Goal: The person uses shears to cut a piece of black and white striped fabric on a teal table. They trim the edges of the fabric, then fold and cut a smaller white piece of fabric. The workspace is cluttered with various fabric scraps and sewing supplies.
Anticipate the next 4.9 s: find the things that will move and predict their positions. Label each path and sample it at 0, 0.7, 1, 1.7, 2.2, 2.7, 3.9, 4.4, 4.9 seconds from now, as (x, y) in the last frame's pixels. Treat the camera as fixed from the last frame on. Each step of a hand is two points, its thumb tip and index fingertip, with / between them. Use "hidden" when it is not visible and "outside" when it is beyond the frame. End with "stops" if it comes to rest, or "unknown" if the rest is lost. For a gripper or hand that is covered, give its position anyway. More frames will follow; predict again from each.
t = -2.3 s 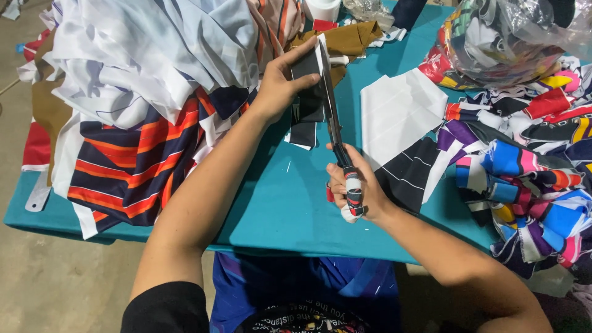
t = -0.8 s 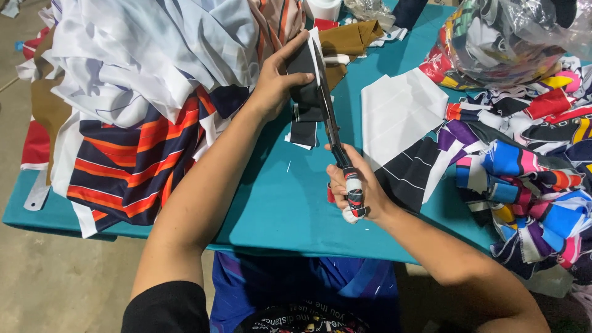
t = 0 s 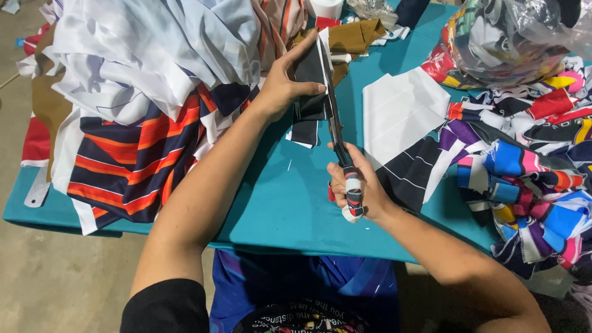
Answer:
left hand: (324, 90)/(316, 32) (317, 76)/(314, 33) (322, 87)/(316, 34) (324, 95)/(320, 37) (324, 96)/(318, 36) (314, 75)/(310, 33) (312, 58)/(312, 69) (309, 55)/(315, 54) (317, 61)/(317, 62)

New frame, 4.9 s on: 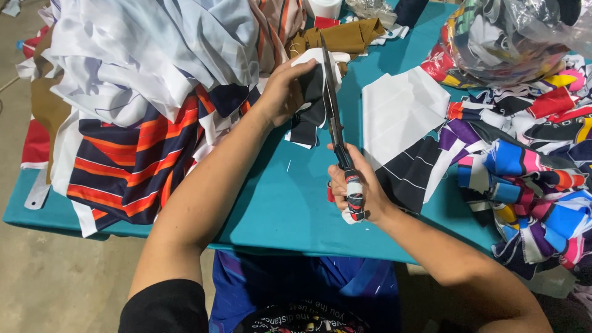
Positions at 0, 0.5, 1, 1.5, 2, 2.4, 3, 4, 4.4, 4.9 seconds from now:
large shears with cloth-wrapped handles: (337, 137) (338, 137) (338, 138) (350, 124) (390, 107) (397, 111) (364, 105) stops
black and white fabric strip: (312, 93) (313, 95) (314, 98) (316, 103) (317, 112) (307, 115) (300, 115) (302, 125) stops
white fabric trimmings: hidden hidden hidden (328, 70) (327, 81) (317, 93) (308, 91) (337, 95) (327, 98) (320, 99)
left hand: (316, 63)/(316, 63) (316, 66)/(318, 65) (321, 76)/(328, 74) (329, 83)/(333, 78) (328, 88)/(329, 88) (313, 99)/(315, 90) (289, 86)/(291, 94) (313, 120)/(316, 113) (315, 101)/(314, 99) (311, 110)/(320, 100)
right hand: (330, 166)/(327, 148) (327, 169)/(325, 149) (327, 169)/(325, 149) (331, 159)/(338, 135) (383, 143)/(388, 110) (383, 143)/(396, 112) (312, 103)/(314, 79) (346, 94)/(342, 94) (338, 93)/(336, 92) (320, 110)/(323, 99)

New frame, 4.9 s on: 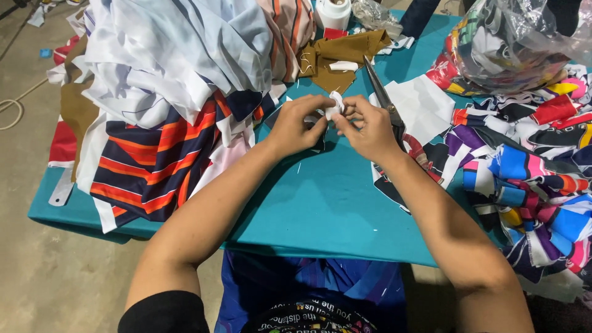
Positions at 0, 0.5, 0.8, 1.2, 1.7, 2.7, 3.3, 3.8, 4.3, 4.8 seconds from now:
black and white fabric strip: (314, 132) (315, 136) (315, 137) (314, 131) (315, 132) (318, 137) (317, 137) (318, 140) (322, 133) (352, 116)
white fabric trimmings: (335, 105) (333, 117) (331, 117) (330, 118) (344, 126) (373, 109) (346, 154) (368, 35) (375, 28) (375, 28)
left hand: (326, 116)/(335, 107) (329, 124)/(342, 107) (327, 119)/(332, 111) (335, 122)/(335, 114) (333, 126)/(339, 105) (334, 116)/(336, 113) (324, 114)/(325, 103) (328, 121)/(327, 113) (335, 114)/(334, 109) (344, 133)/(347, 106)
right hand: (334, 116)/(337, 106) (339, 125)/(335, 119) (363, 140)/(365, 126) (336, 124)/(345, 96) (350, 121)/(347, 118) (374, 112)/(366, 98) (351, 156)/(344, 156) (362, 54)/(367, 14) (368, 122)/(362, 102) (377, 115)/(366, 112)

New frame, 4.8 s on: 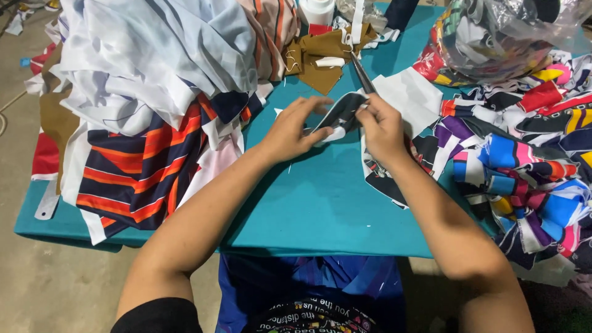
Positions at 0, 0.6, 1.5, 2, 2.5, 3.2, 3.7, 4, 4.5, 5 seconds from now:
black and white fabric strip: (339, 115) (328, 113) (324, 130) (336, 126) (335, 126) (329, 137) (323, 126) (319, 124) (318, 129) (326, 138)
left hand: (331, 131)/(333, 104) (290, 88)/(291, 99) (297, 97)/(306, 89) (320, 117)/(328, 112) (324, 137)/(317, 141) (320, 110)/(319, 123) (306, 97)/(316, 92) (287, 86)/(297, 79) (275, 91)/(281, 86) (307, 120)/(307, 115)
right hand: (364, 112)/(353, 110) (371, 101)/(365, 111) (342, 131)/(333, 114) (337, 126)/(343, 137) (343, 124)/(338, 129) (332, 136)/(339, 106) (326, 142)/(324, 134) (339, 134)/(333, 135) (339, 133)/(332, 133) (338, 142)/(327, 141)

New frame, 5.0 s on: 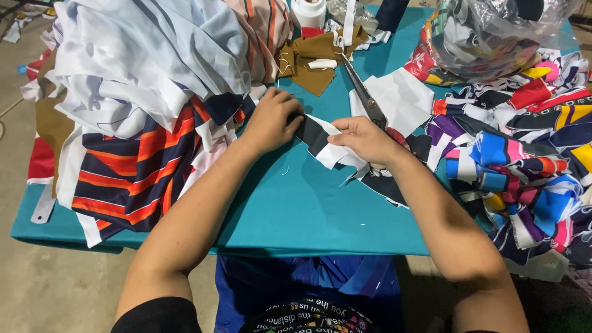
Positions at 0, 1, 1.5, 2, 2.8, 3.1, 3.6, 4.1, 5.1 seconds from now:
black and white fabric strip: (319, 137) (312, 127) (325, 116) (322, 116) (304, 128) (305, 126) (308, 128) (311, 127) (300, 133)
left hand: (301, 119)/(301, 115) (293, 123)/(296, 126) (303, 113)/(293, 126) (308, 115)/(317, 113) (324, 130)/(316, 120) (325, 131)/(317, 110) (326, 129)/(325, 113) (317, 117)/(322, 125) (318, 129)/(323, 131)
right hand: (331, 141)/(321, 140) (333, 130)/(329, 125) (351, 110)/(356, 105) (348, 114)/(349, 108) (322, 130)/(316, 125) (323, 124)/(316, 126) (329, 122)/(328, 104) (334, 125)/(332, 113) (367, 122)/(371, 121)

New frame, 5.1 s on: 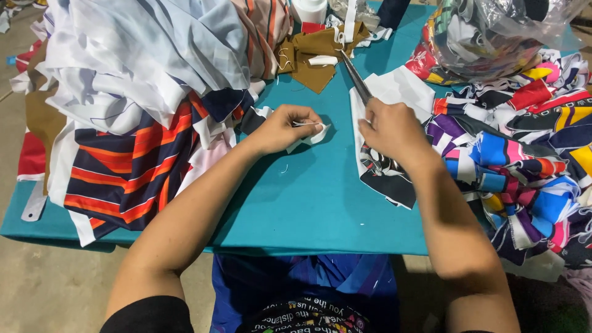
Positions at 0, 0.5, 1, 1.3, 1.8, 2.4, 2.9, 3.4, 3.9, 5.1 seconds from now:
large shears with cloth-wrapped handles: (369, 103) (376, 110) (378, 113) (378, 115) (385, 85) (362, 108) (339, 119) (337, 128) (338, 133) (343, 108)
black and white fabric strip: (301, 131) (299, 130) (299, 133) (300, 131) (302, 129) (291, 120) stops
left hand: (319, 127)/(324, 129) (313, 124)/(316, 121) (314, 139)/(321, 141) (312, 142)/(323, 122) (316, 132)/(320, 131) (303, 109)/(306, 120) (296, 100)/(296, 98) (297, 98)/(296, 97) (298, 100)/(297, 99) (296, 105)/(298, 102)
right hand: (369, 120)/(373, 119) (376, 155)/(388, 122) (374, 153)/(390, 132) (393, 148)/(392, 122) (389, 146)/(389, 109) (393, 140)/(363, 123) (374, 133)/(369, 165) (368, 152)/(348, 161) (361, 157)/(341, 147) (349, 152)/(358, 109)

